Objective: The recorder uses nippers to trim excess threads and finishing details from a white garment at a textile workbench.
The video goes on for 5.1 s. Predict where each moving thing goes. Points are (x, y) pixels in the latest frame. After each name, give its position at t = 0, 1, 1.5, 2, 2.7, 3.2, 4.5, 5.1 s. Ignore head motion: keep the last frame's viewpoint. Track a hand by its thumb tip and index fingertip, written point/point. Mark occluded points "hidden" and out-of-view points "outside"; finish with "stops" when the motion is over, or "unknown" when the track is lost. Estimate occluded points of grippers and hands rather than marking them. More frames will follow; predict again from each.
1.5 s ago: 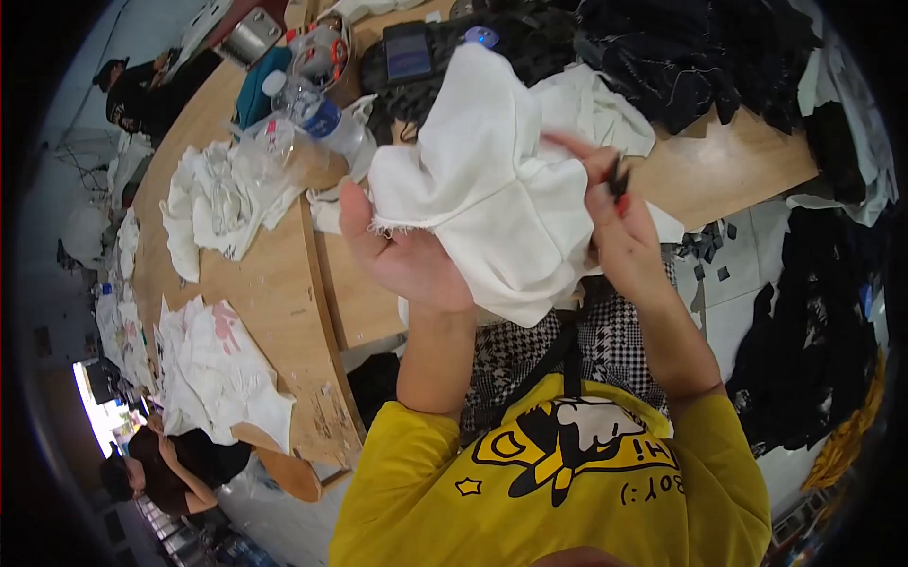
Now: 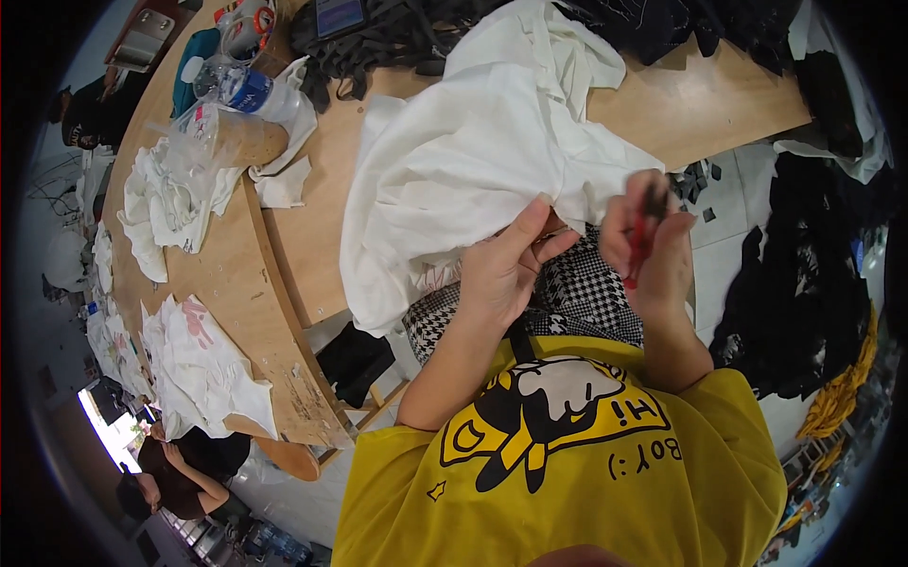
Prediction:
white garment: (468, 163) (477, 155) (484, 153) (490, 166) (487, 171) stops
red-handled thread nippers: (645, 231) (575, 234) (588, 234) (594, 250) (596, 252) (593, 243) (603, 254) (601, 250)
left hand: (535, 202)/(545, 190) (529, 188)/(562, 194) (538, 191)/(562, 242) (557, 205)/(588, 216) (572, 210)/(588, 214) (573, 212)/(584, 209) (573, 222)/(575, 202) (577, 224)/(579, 210)
right hand: (687, 208)/(627, 204) (587, 216)/(574, 208) (603, 215)/(596, 205) (614, 226)/(604, 223) (604, 240)/(618, 235) (597, 240)/(618, 240) (618, 233)/(623, 239) (613, 228)/(621, 238)

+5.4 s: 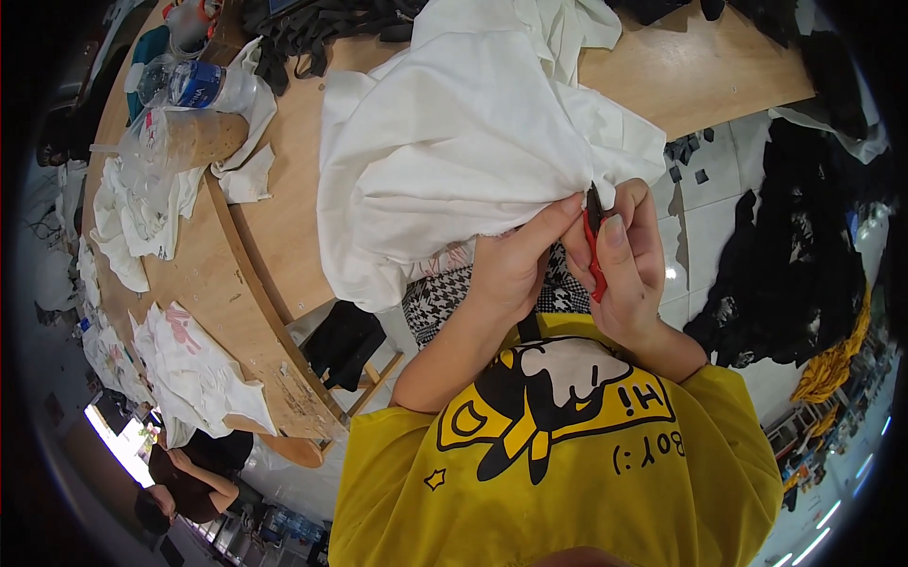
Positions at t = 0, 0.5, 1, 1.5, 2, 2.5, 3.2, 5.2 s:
left hand: (568, 207)/(574, 197) (540, 168)/(564, 156) (549, 174)/(561, 140) (556, 179)/(560, 145) (549, 180)/(563, 148) (557, 192)/(548, 146) (561, 198)/(540, 143) (539, 180)/(561, 141)
right hand: (615, 219)/(618, 224) (614, 214)/(605, 222) (615, 214)/(623, 228) (599, 229)/(623, 228) (605, 229)/(624, 229) (615, 223)/(633, 226) (593, 227)/(623, 217) (619, 220)/(629, 226)

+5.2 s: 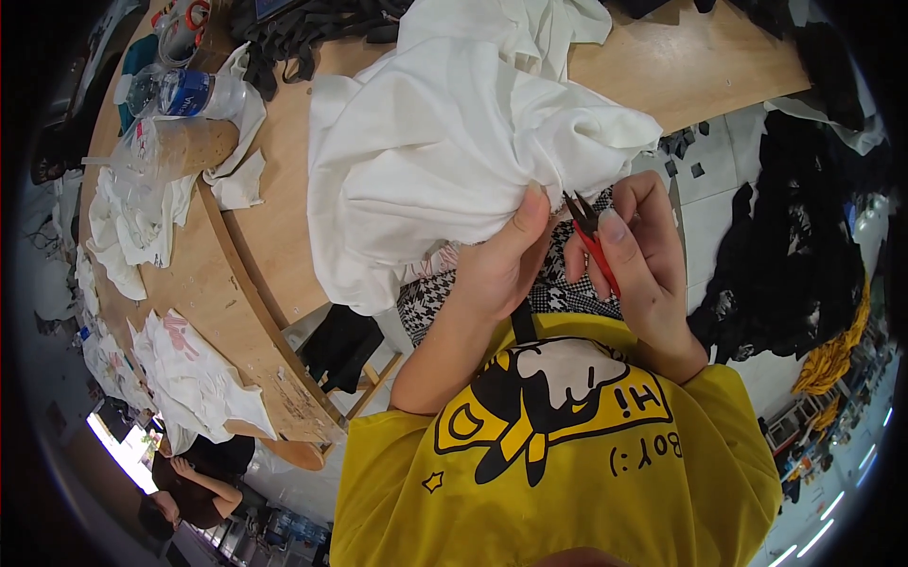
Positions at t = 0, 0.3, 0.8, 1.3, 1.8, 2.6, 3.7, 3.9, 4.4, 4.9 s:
red-handled thread nippers: (592, 241) (595, 233) (587, 244) (585, 239) (590, 245) (645, 251) (613, 266) (583, 259) (582, 250) (585, 251)
left hand: (528, 180)/(552, 139) (539, 197)/(550, 146) (524, 192)/(544, 140) (532, 199)/(563, 152) (547, 204)/(559, 148) (550, 192)/(541, 164) (516, 167)/(569, 203) (519, 173)/(567, 139) (515, 181)/(554, 141) (531, 196)/(565, 148)
right hand: (611, 219)/(623, 226) (624, 202)/(623, 210) (603, 229)/(617, 227) (602, 233)/(620, 224) (606, 242)/(626, 232) (598, 236)/(609, 223) (647, 246)/(618, 195) (605, 238)/(601, 211) stops

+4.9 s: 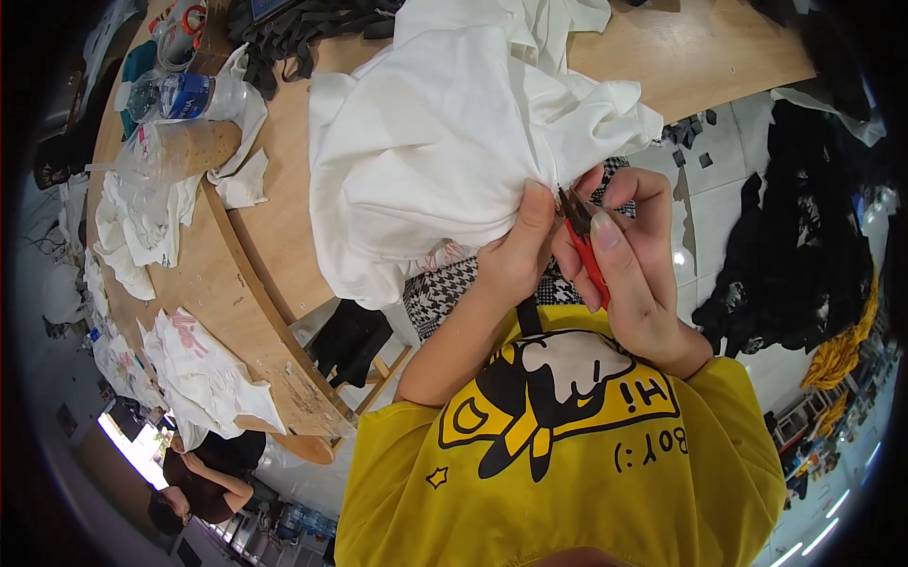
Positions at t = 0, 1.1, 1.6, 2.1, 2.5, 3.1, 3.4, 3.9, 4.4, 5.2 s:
red-handled thread nippers: (585, 242) (580, 238) (603, 250) (652, 218) (679, 212) (574, 227) (564, 228) (573, 227) (570, 210) (694, 178)
left hand: (528, 188)/(564, 138) (539, 200)/(563, 142) (512, 190)/(545, 132) (499, 178)/(535, 152) (513, 181)/(556, 182) (488, 146)/(566, 137) (490, 151)/(558, 132) (509, 148)/(571, 130) (512, 154)/(568, 131) (481, 154)/(541, 136)
right hand: (604, 228)/(605, 206) (600, 216)/(608, 203) (610, 223)/(618, 189) (598, 201)/(620, 202) (611, 192)/(648, 208) (590, 237)/(598, 214) (579, 222)/(594, 216) (591, 216)/(604, 207) (575, 226)/(611, 213) (638, 162)/(656, 153)

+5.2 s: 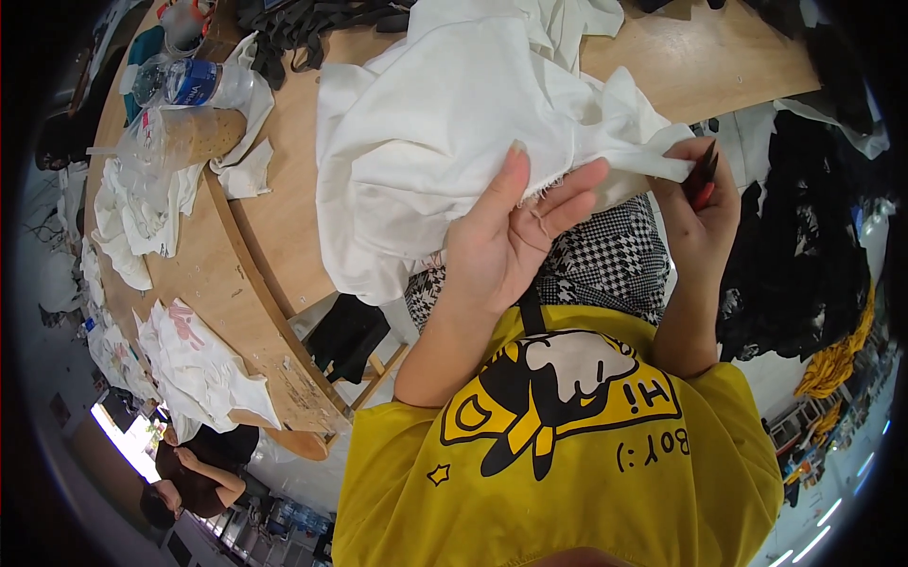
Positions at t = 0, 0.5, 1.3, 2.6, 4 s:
white garment: (454, 139) (456, 141) (459, 144) (455, 151) (448, 156)
red-handled thread nippers: (704, 184) (617, 212) (614, 207) (584, 238) (606, 232)
left hand: (498, 150)/(557, 135) (485, 149)/(562, 128) (493, 164)/(573, 193) (502, 197)/(548, 145) (504, 206)/(520, 139)
right hand: (649, 166)/(668, 158) (594, 209)/(613, 174) (589, 206)/(609, 172) (611, 218)/(585, 189) (619, 225)/(601, 197)

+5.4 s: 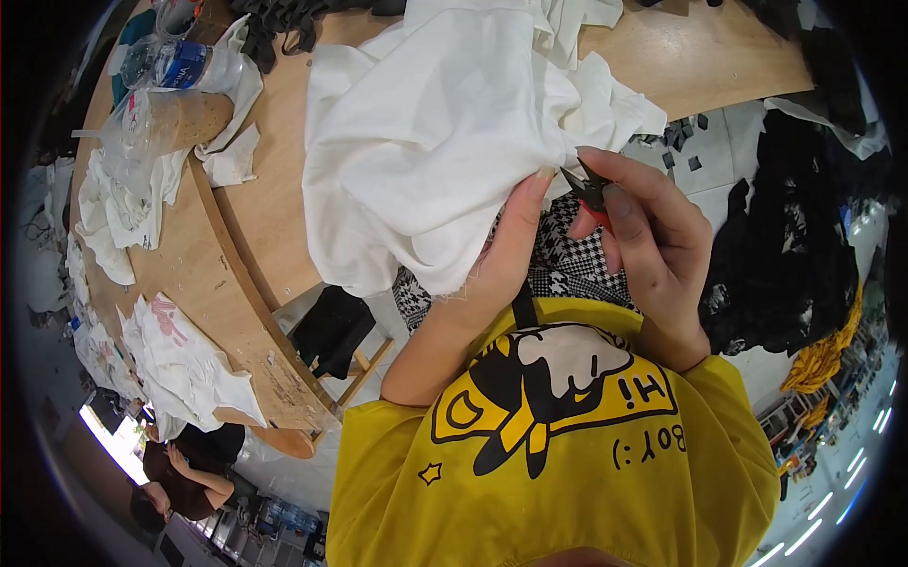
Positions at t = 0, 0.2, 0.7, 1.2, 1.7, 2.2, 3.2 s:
left hand: (540, 175)/(532, 143) (541, 178)/(534, 146) (518, 187)/(518, 156) (514, 180)/(511, 143) (515, 174)/(515, 137) (515, 175)/(515, 138) (533, 174)/(546, 166)

